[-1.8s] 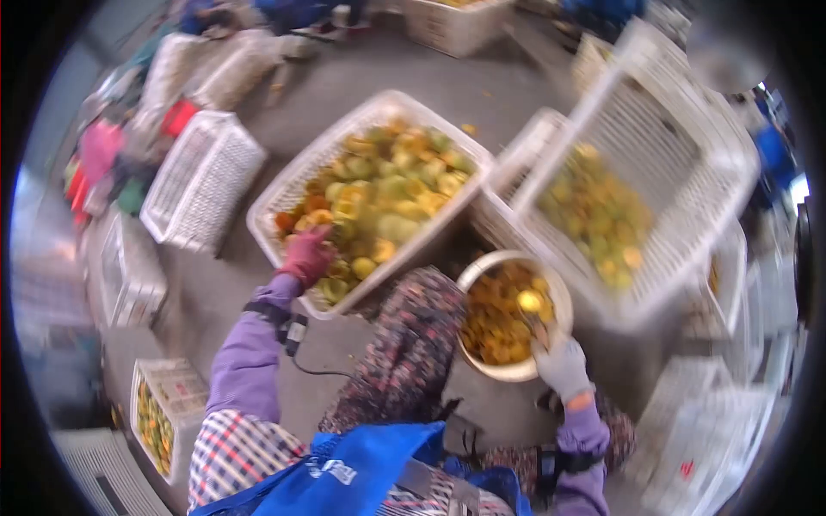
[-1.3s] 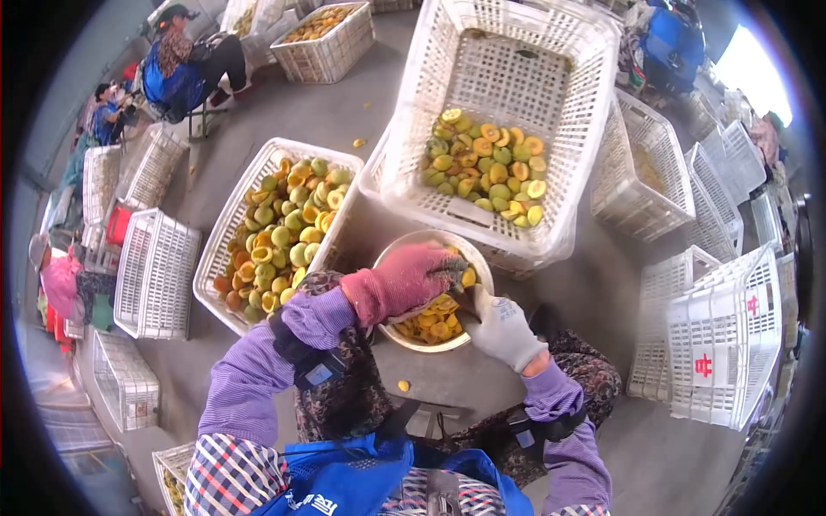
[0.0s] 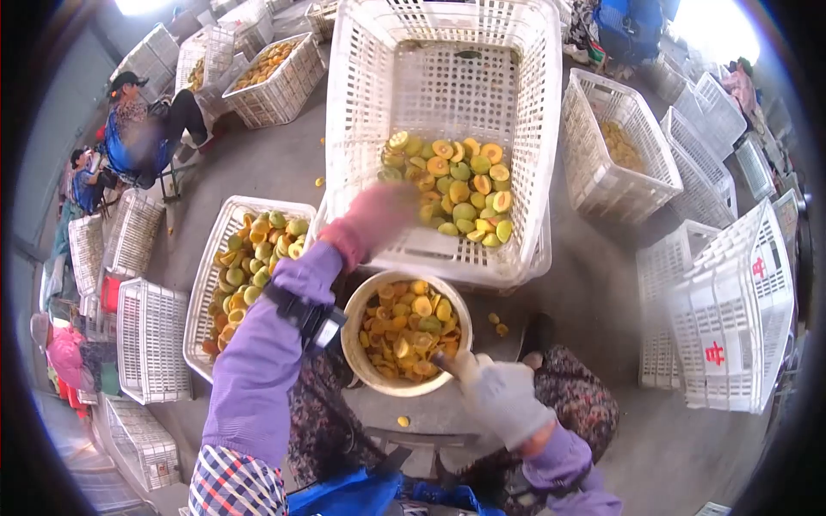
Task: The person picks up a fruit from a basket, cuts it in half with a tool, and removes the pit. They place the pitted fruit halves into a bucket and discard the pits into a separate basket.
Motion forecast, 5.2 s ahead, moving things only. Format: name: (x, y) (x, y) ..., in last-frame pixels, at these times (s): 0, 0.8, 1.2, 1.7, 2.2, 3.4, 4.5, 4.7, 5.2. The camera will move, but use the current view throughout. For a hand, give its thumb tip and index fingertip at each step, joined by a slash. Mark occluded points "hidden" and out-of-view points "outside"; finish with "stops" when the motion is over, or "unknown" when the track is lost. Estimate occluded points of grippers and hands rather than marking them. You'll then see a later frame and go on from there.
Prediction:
metal loop pitting tool with wooden handle: (441, 361) (506, 243) (523, 245) (471, 268) (429, 283) (416, 283) (410, 280) (422, 274) (417, 286)
yellow-green peach half: hidden hidden hidden (441, 216) (397, 250) (397, 247) (395, 246) (405, 237) (383, 249)
left hand: (417, 211)/(419, 196) (466, 162)/(459, 157) (482, 189)/(488, 171) (446, 224)/(449, 194) (390, 252)/(399, 229) (394, 241)/(393, 223) (381, 236)/(398, 221) (383, 209)/(408, 203) (376, 223)/(401, 223)
right hand: (465, 377)/(466, 369) (516, 264)/(520, 239) (531, 268)/(539, 246) (473, 301)/(485, 272) (431, 307)/(434, 272) (407, 314)/(407, 289) (401, 315)/(398, 298) (414, 302)/(418, 274) (418, 310)/(422, 289)

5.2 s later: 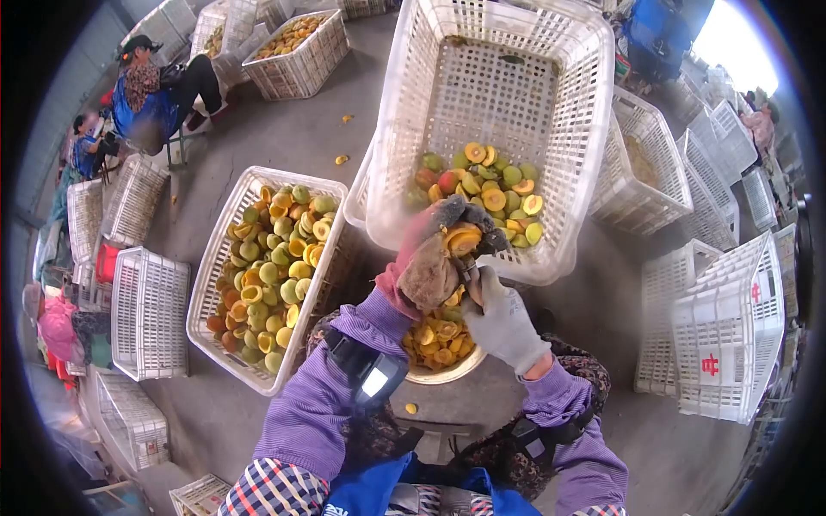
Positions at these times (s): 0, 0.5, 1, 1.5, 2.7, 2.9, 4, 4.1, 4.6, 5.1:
metal loop pitting tool with wooden handle: (470, 276) (477, 283) (478, 283) (469, 281) (512, 299) (535, 281) (496, 289) (491, 291) (486, 293) (483, 288)
left hand: (460, 213)/(480, 215) (479, 243)/(490, 224) (477, 259)/(475, 221) (464, 266)/(465, 232) (467, 226)/(468, 209) (468, 215)/(472, 207) (496, 285)/(506, 259) (485, 275)/(490, 242) (479, 264)/(488, 241) (484, 270)/(492, 253)
right hand: (469, 300)/(475, 280) (473, 306)/(479, 284) (477, 308)/(484, 287) (462, 299)/(470, 281) (509, 323)/(519, 311) (526, 304)/(538, 295) (498, 310)/(509, 282) (488, 310)/(498, 286) (481, 312)/(498, 280) (478, 312)/(484, 289)

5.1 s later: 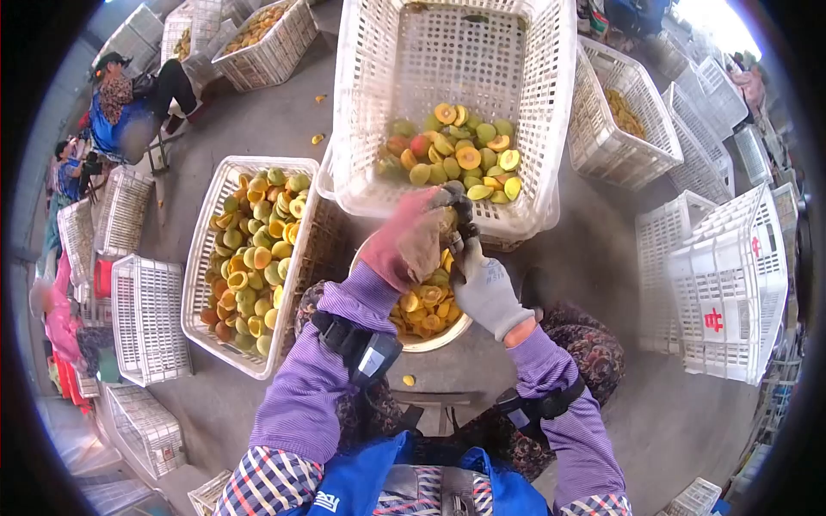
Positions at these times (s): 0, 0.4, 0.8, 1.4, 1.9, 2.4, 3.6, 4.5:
metal loop pitting tool with wooden handle: (457, 245) (453, 244) (454, 242) (448, 253) (429, 299) (532, 245) (462, 247) (451, 249)
left hand: (453, 226)/(460, 208) (442, 207)/(451, 184) (453, 217)/(461, 195) (443, 202)/(452, 176) (293, 216)/(280, 199) (426, 172)/(428, 165) (433, 203)/(452, 199) (424, 182)/(448, 188)
right hand: (454, 271)/(458, 246) (448, 265)/(454, 240) (450, 270)/(455, 268) (440, 282)/(438, 283) (445, 321)/(454, 302) (532, 269)/(541, 252) (463, 276)/(477, 241) (448, 274)/(453, 249)

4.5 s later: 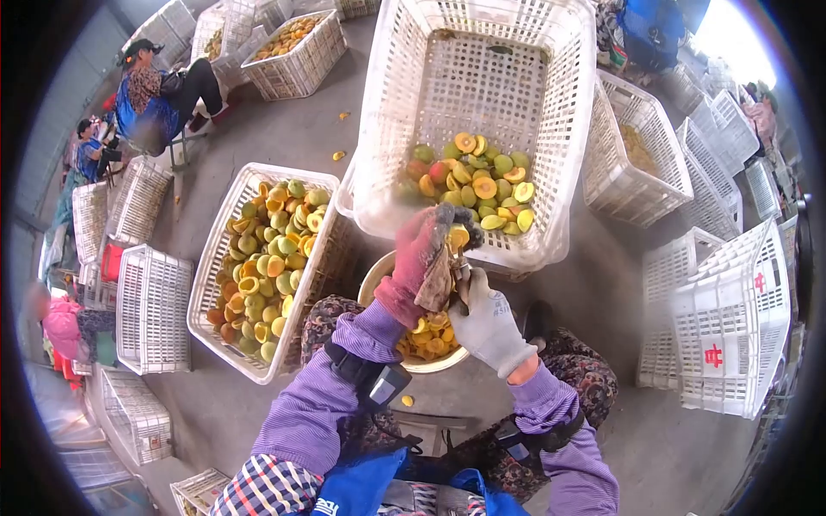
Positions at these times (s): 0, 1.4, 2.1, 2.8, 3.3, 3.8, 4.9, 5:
metal loop pitting tool with wooden handle: (462, 275) (445, 290) (489, 307) (480, 267) (476, 263) (468, 275) (465, 274) (462, 279)
yellow-green peach half: hidden hidden hidden (441, 211) (457, 235) (457, 242) stops
left hand: (442, 209)/(464, 217) (430, 209)/(448, 210) (433, 177)/(424, 172) (434, 206)/(442, 185) (439, 249)/(457, 227) (440, 246)/(466, 237) (451, 207)/(470, 229) (450, 209)/(468, 231)
right hand: (457, 299)/(464, 275) (437, 320)/(438, 319) (494, 325)/(503, 311) (482, 294)/(495, 283) (475, 292)/(487, 266) (464, 297)/(467, 269) (456, 305)/(461, 310) (452, 307)/(458, 309)

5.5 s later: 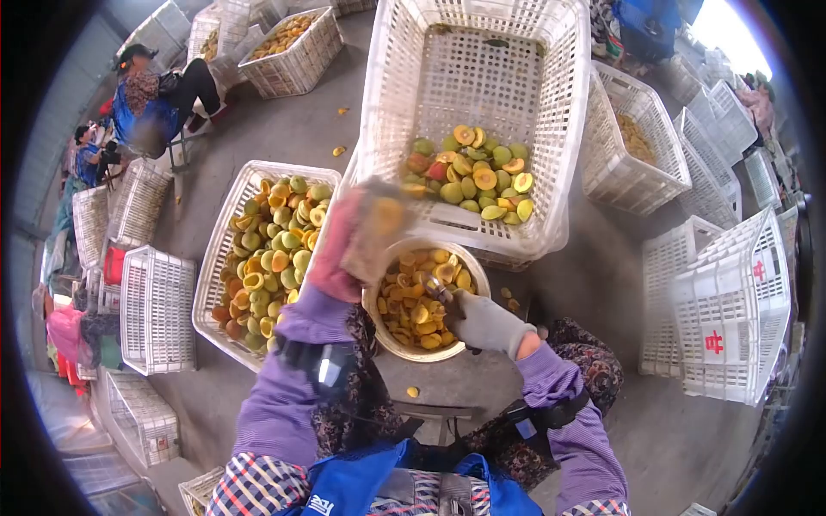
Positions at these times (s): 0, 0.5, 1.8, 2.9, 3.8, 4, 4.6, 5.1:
metal loop pitting tool with wooden handle: (443, 297) (477, 289) (476, 267) (464, 266) (454, 267) (458, 269) (447, 293) (460, 307)
yellow-green peach half: hidden hidden (449, 240) (452, 238) (449, 240) (454, 242) (384, 217) hidden
left hand: (397, 212)/(404, 196) (429, 188)/(421, 177) (453, 267)/(448, 222) (461, 244)/(456, 216) (435, 209)/(458, 218) (446, 207)/(467, 223) (379, 204)/(386, 199) (414, 203)/(411, 196)
right hand: (448, 318)/(456, 312) (484, 313)/(493, 297) (477, 292)/(484, 274) (464, 294)/(475, 270) (454, 301)/(456, 282) (453, 294)/(457, 286) (453, 314)/(462, 301) (477, 328)/(479, 317)

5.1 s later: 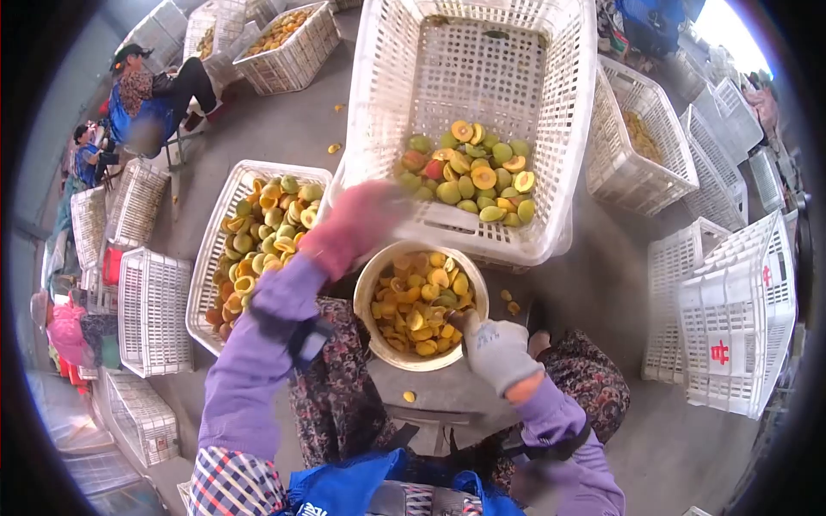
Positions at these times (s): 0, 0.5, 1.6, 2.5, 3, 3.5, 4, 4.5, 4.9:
metal loop pitting tool with wooden handle: (454, 317) (480, 306) (454, 266) (457, 275) (453, 283) (429, 318) (462, 322) (513, 252) (469, 269)
yellow-green peach half: hidden hidden (437, 241) (447, 244) (450, 253) hidden hidden hidden hidden
yellow-green peach half: hidden hidden hidden hidden hidden hidden hidden (482, 202) (455, 239)
left hand: (405, 207)/(402, 199) (448, 195)/(451, 180) (425, 245)/(436, 229) (448, 264)/(442, 217) (434, 221)/(459, 226) (300, 221)/(301, 215) (485, 174)/(476, 165) (475, 193)/(490, 183) (450, 231)/(462, 212)
right hand: (472, 339)/(475, 328) (498, 325)/(502, 313) (457, 303)/(464, 277) (461, 301)/(468, 276) (443, 314)/(446, 310) (445, 337)/(450, 323) (481, 344)/(484, 321) (514, 286)/(523, 267) (470, 298)/(480, 274)

